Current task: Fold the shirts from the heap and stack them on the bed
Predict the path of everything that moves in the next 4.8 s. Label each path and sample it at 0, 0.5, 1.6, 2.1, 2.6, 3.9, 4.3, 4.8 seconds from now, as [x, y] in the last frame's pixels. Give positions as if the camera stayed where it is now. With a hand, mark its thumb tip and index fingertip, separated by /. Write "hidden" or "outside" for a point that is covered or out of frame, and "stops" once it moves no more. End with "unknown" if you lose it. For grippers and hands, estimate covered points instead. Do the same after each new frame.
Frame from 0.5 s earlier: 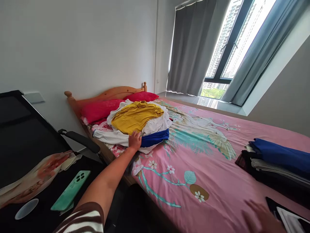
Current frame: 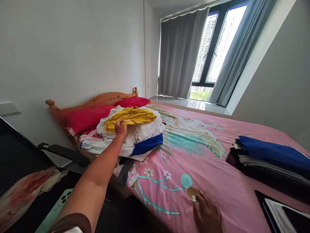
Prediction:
yellow T-shirt: [144, 149] [189, 221] outside hidden [209, 231] outside [229, 164] [202, 186]
right hand: [196, 203]/[196, 195] [203, 210]/[200, 197] [240, 232]/[230, 222] unknown

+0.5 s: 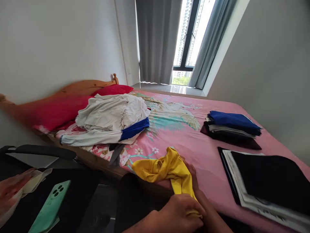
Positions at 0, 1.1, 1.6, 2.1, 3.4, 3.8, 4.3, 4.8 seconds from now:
yellow T-shirt: [169, 170] [158, 188] outside [185, 178] [202, 180] [194, 126] [181, 151] [180, 150]
left hand: [203, 228]/[209, 220] [144, 200]/[147, 182] outside [159, 166]/[157, 165] [147, 150]/[145, 144] [146, 117]/[143, 114] [153, 167]/[153, 165] [191, 181]/[192, 178]
right hand: [183, 168]/[180, 161] [202, 170]/[197, 168] unknown

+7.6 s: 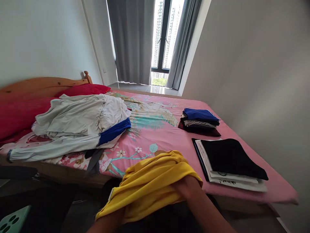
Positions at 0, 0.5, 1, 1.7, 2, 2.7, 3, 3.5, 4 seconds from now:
yellow T-shirt: hidden [154, 168] [154, 168] [158, 154] [158, 154] [156, 156] [157, 156] [156, 157] [151, 157]

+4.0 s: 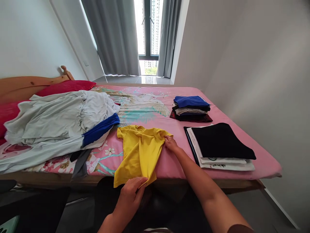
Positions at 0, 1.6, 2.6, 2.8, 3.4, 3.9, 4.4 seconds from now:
yellow T-shirt: [139, 153] [151, 134] [149, 136] [149, 136] [151, 138] [151, 154] [149, 136]
left hand: [146, 184]/[149, 180] [120, 130]/[120, 134] [122, 158]/[119, 156] [121, 157]/[118, 151] [119, 159]/[119, 156] [99, 125]/[97, 125] [121, 143]/[118, 145]
right hand: [165, 139]/[163, 138] [177, 124]/[177, 121] [184, 154]/[185, 155] [178, 153]/[176, 155] [190, 142]/[183, 137] [190, 117]/[190, 117] [178, 138]/[181, 136]

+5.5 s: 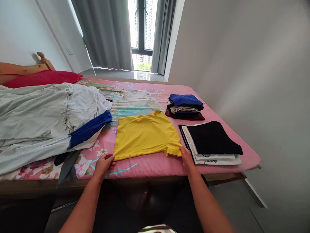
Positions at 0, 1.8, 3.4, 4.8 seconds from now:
yellow T-shirt: [146, 135] [148, 138] [145, 142] [147, 141]
left hand: [116, 156]/[113, 155] [124, 152]/[124, 146] [124, 154]/[123, 146] [123, 155]/[123, 146]
right hand: [179, 146]/[177, 148] [170, 124]/[171, 125] [162, 113]/[162, 113] [129, 118]/[130, 118]

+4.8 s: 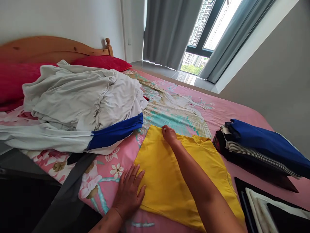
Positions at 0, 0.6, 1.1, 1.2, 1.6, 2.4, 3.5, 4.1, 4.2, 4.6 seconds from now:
yellow T-shirt: [179, 178] [188, 171] [183, 176] [175, 177] [174, 178] [178, 172] [183, 175] [180, 192] [180, 195] [181, 198]
left hand: [141, 185]/[145, 172] [137, 186]/[134, 171] [128, 190]/[128, 177] [127, 190]/[128, 179] [129, 192]/[129, 180] [122, 184]/[123, 179] [124, 186]/[130, 180] [113, 202]/[120, 195] [111, 205]/[118, 198] [115, 195]/[120, 190]
right hand: [164, 129]/[164, 128] [155, 131]/[156, 130] [157, 130]/[159, 129] unknown

